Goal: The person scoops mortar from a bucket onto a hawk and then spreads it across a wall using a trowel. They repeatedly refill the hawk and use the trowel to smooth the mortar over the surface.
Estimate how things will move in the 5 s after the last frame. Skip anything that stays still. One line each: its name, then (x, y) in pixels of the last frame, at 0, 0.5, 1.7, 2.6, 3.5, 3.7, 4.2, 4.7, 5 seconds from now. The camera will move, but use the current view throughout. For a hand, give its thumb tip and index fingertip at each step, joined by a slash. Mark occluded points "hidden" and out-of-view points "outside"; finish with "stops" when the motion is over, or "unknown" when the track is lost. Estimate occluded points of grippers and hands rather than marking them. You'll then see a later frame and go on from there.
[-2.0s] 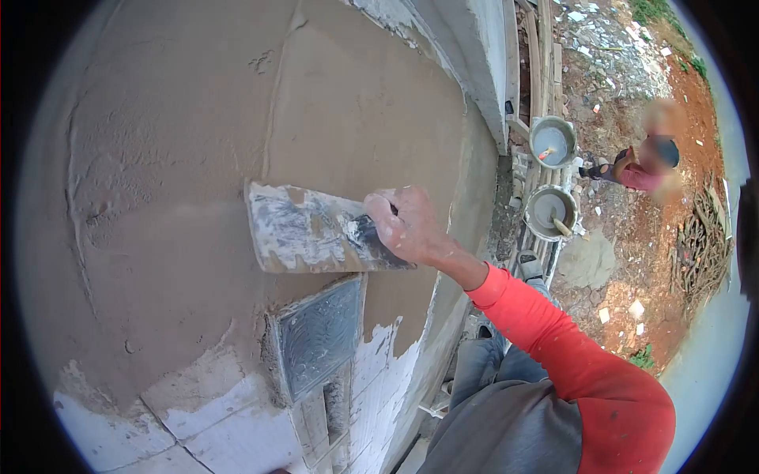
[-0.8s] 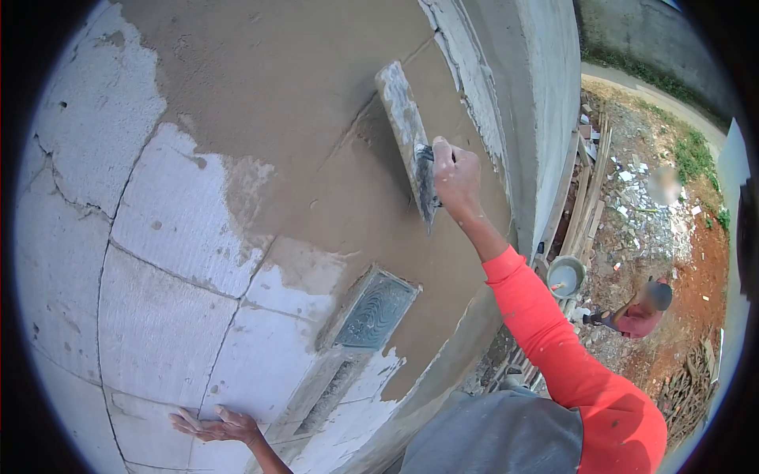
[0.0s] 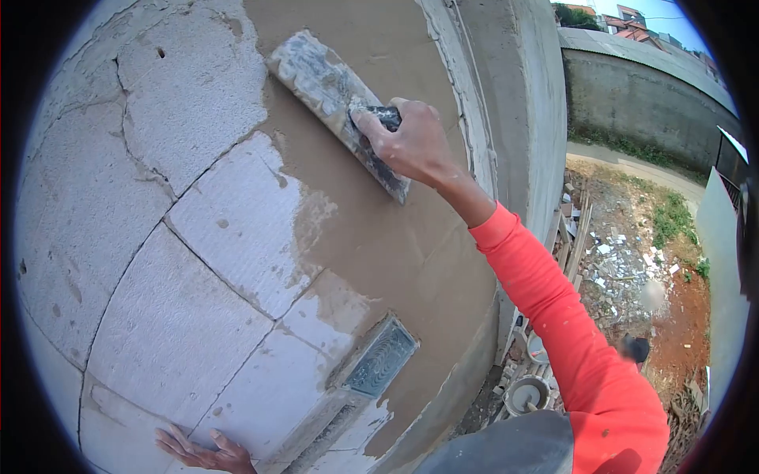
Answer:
rectangular steel plastering trowel: (338, 110) (337, 101) (584, 465) (463, 421) (499, 387) (505, 387) (508, 392) (503, 391) (487, 392)
pointed trowel with wooden handle: (529, 404) (529, 404) (529, 404) (529, 404) (529, 396) (533, 396) (534, 392) (517, 404) (518, 393)
left hand: (213, 434)/(171, 428) (209, 430)/(168, 426) (209, 430)/(176, 422) (472, 428)/(471, 431) (499, 395)/(496, 391) (505, 392)/(502, 389) (503, 393)/(503, 389) (496, 385)/(498, 383) (484, 393)/(488, 392)
right hand: (370, 121)/(393, 134) (360, 104)/(389, 116) (582, 468)/(589, 472) (478, 435)/(479, 427) (535, 405)/(536, 400) (540, 404)/(540, 403) (538, 397)/(538, 392) (525, 411)/(528, 409) (526, 405)/(528, 407)

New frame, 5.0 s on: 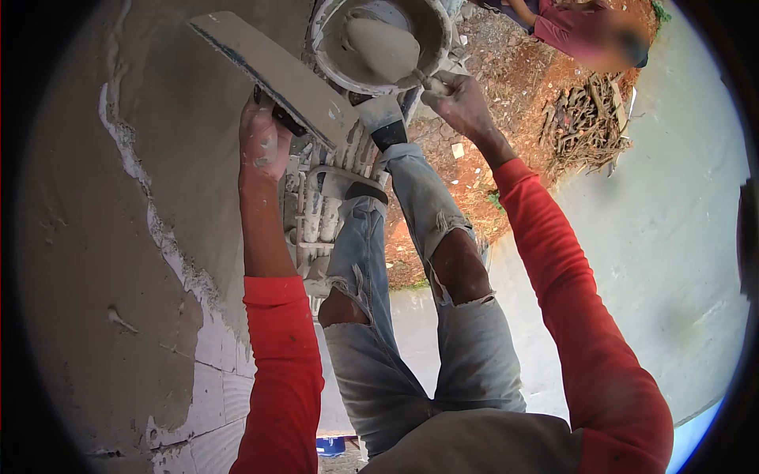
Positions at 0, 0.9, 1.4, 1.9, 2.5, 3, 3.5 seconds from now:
rectangular steel plastering trowel: (275, 78) (328, 111) (362, 119) (371, 131) (341, 132) (355, 181) outside
pointed trowel with wooden handle: (393, 52) (413, 107) (381, 147) (394, 144) (423, 76) (429, 46) (429, 46)
left hand: (265, 88)/(280, 74) (304, 127)/(329, 113) (337, 140)/(361, 122) (341, 152)/(365, 132) (322, 183)/(347, 161) (322, 235)/(352, 201) (298, 464)/(334, 440)
right hand: (428, 94)/(435, 97) (434, 186)/(430, 189) (396, 244)/(409, 217) (435, 250)/(444, 207) (454, 137)/(452, 116) (395, 198)/(356, 170) outside

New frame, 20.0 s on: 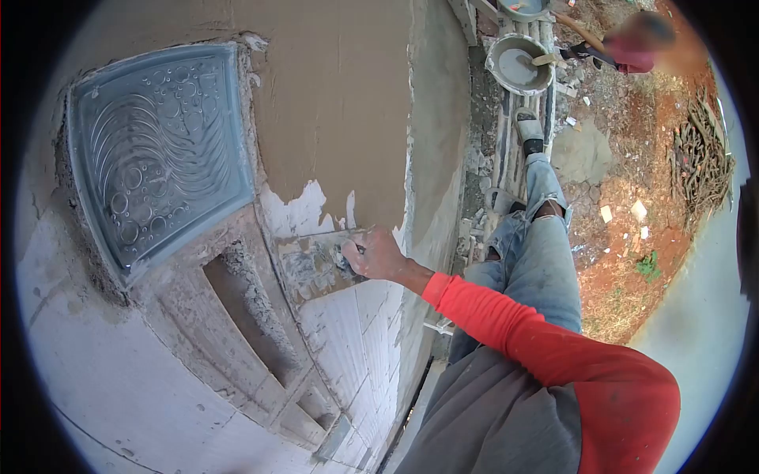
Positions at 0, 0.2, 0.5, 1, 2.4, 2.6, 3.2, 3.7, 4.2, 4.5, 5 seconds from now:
rectangular steel plastering trowel: hidden (357, 308) (450, 200) (506, 149) (486, 50) (497, 47) (502, 53) (499, 50) (477, 60) (493, 74) (524, 83)
pointed trowel with wooden handle: (535, 62) (535, 62) (535, 62) (535, 62) (518, 45) (531, 43) (537, 56) (539, 79) (525, 65) (526, 60) (524, 67)

